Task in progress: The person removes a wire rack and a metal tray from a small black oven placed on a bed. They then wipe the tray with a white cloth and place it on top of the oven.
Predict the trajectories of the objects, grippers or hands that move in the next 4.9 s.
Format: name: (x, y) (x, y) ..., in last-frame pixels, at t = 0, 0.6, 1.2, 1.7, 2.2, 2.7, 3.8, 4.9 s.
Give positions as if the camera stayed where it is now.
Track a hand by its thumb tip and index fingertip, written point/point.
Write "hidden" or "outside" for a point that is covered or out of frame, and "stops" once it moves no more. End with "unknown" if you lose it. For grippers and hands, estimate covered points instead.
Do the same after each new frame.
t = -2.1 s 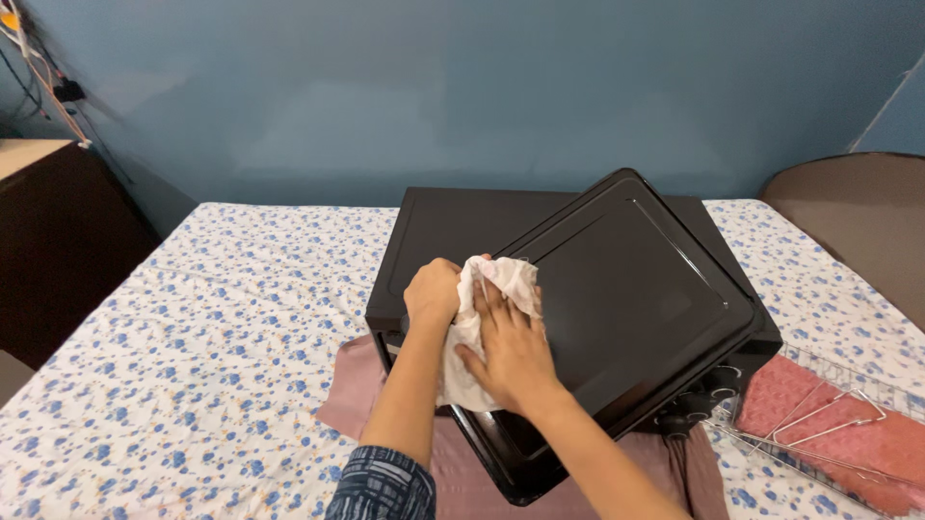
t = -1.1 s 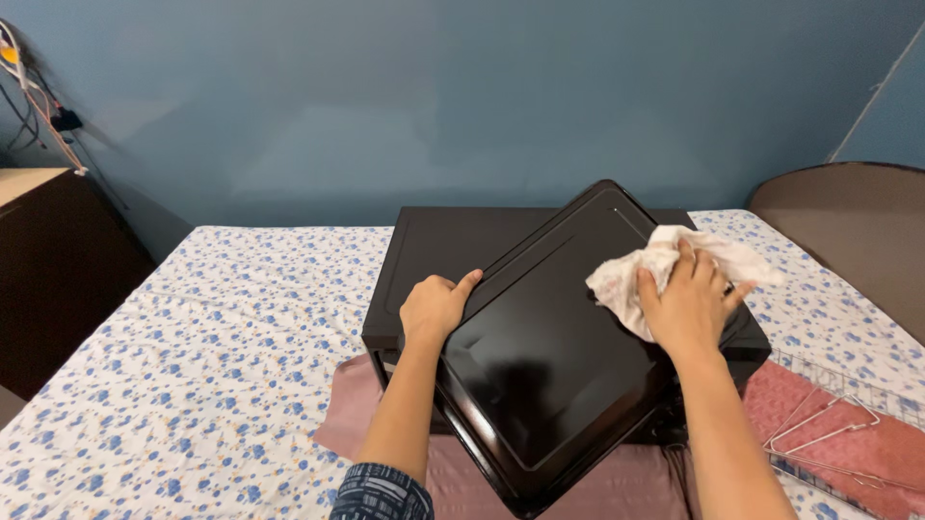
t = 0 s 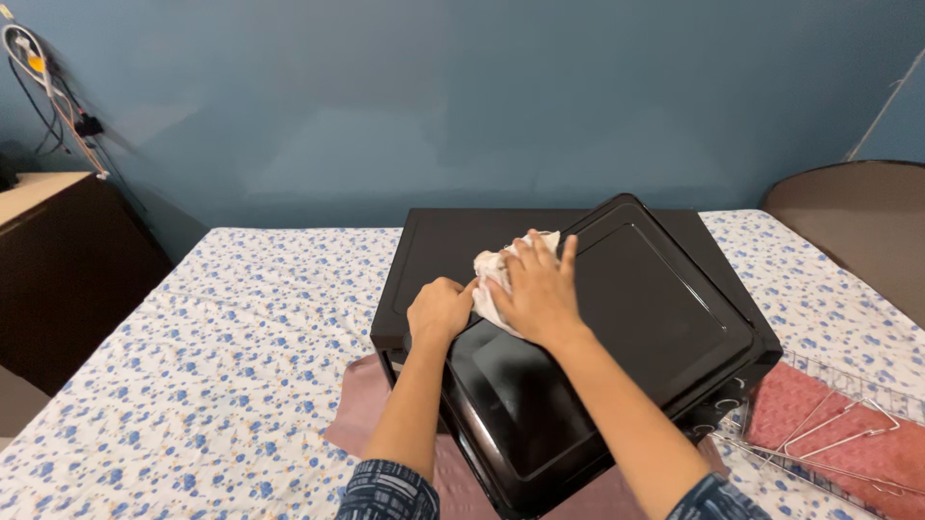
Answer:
black metal baking tray: (596, 351) (585, 360) (599, 362) (602, 351) (716, 383) (603, 340) (564, 320) (550, 309)
white cloth: (506, 277) (663, 300) (588, 365) (683, 378) (680, 451) (666, 439) (606, 295) (543, 281)
left hand: (479, 280)/(465, 303) (490, 278)/(467, 309) (494, 277)/(470, 307) (521, 280)/(490, 313) (637, 446)/(597, 428) (511, 376)/(516, 382) (484, 384)/(499, 327) (469, 371)/(488, 323)
right hand: (491, 282)/(509, 254) (649, 307)/(699, 267) (566, 395)/(603, 339) (656, 401)/(692, 363) (741, 412)/(718, 388) (707, 392)/(678, 375) (564, 320)/(588, 292) (521, 301)/(529, 266)

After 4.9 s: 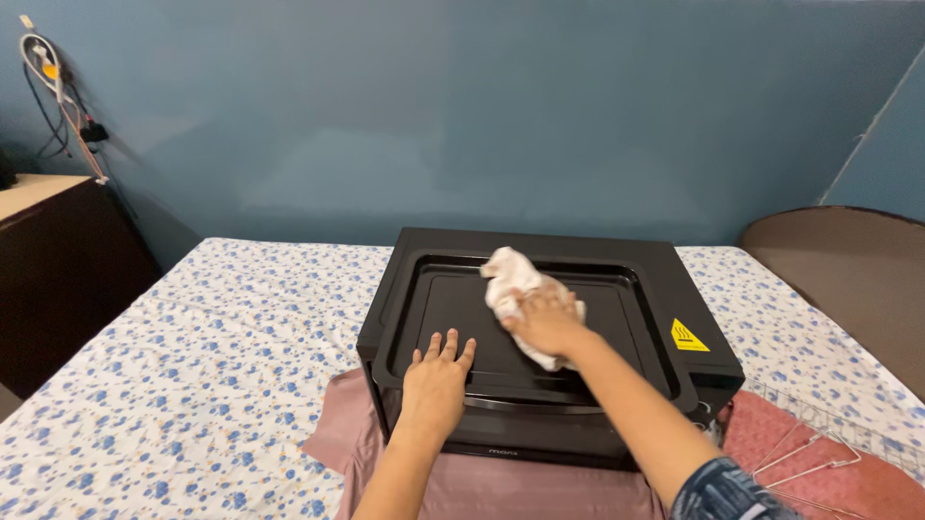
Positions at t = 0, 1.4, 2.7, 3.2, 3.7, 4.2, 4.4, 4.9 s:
black metal baking tray: (530, 326) (547, 307) (550, 311) (554, 314) (547, 313) (550, 317) (553, 306) (550, 335)
white cloth: (526, 300) (600, 281) (563, 283) (541, 294) (619, 287) (570, 299) (566, 300) (564, 319)
left hand: (450, 384)/(471, 337) (476, 367)/(490, 316) (485, 373)/(490, 320) (484, 371)/(490, 321) (483, 369)/(490, 321) (495, 378)/(492, 324) (502, 381)/(493, 316) (488, 381)/(486, 381)
right hand: (504, 318)/(513, 285) (569, 286)/(594, 267) (542, 294)/(556, 271) (524, 309)/(538, 284) (591, 298)/(616, 275) (550, 329)/(563, 297) (551, 330)/(559, 298) (554, 353)/(558, 317)

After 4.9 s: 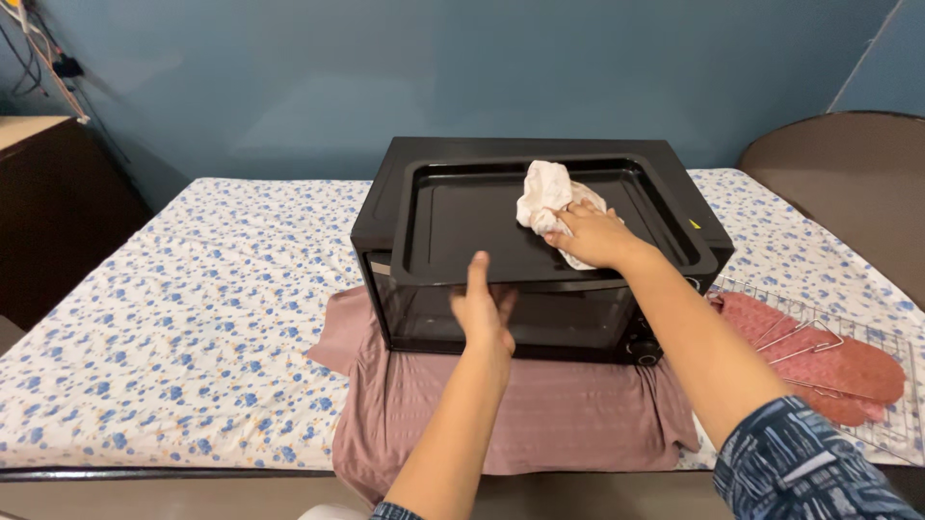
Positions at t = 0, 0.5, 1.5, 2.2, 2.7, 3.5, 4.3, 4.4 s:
black metal baking tray: (543, 218) (540, 247) (551, 277) (562, 283) (545, 349) (553, 414) (556, 446) (560, 459)
white cloth: (558, 208) (561, 239) (575, 274) (578, 282) (576, 363) (564, 479) stops
glass oven door: (513, 313) (513, 313) (513, 313) (513, 313) (513, 313) (485, 260) (486, 269) (393, 305)
left hand: (483, 257)/(481, 265) (504, 302)/(503, 289) (501, 371)/(357, 356) (482, 351)/(499, 309) (462, 421)/(477, 377) (457, 476)/(473, 433) (455, 517)/(472, 473) outside/(473, 484)
right hand: (548, 239)/(552, 208) (538, 284)/(552, 230) (593, 354)/(543, 296) (599, 362)/(545, 309) (587, 417)/(551, 311) (556, 261)/(568, 269) (561, 266)/(584, 283) (572, 268)/(591, 298)

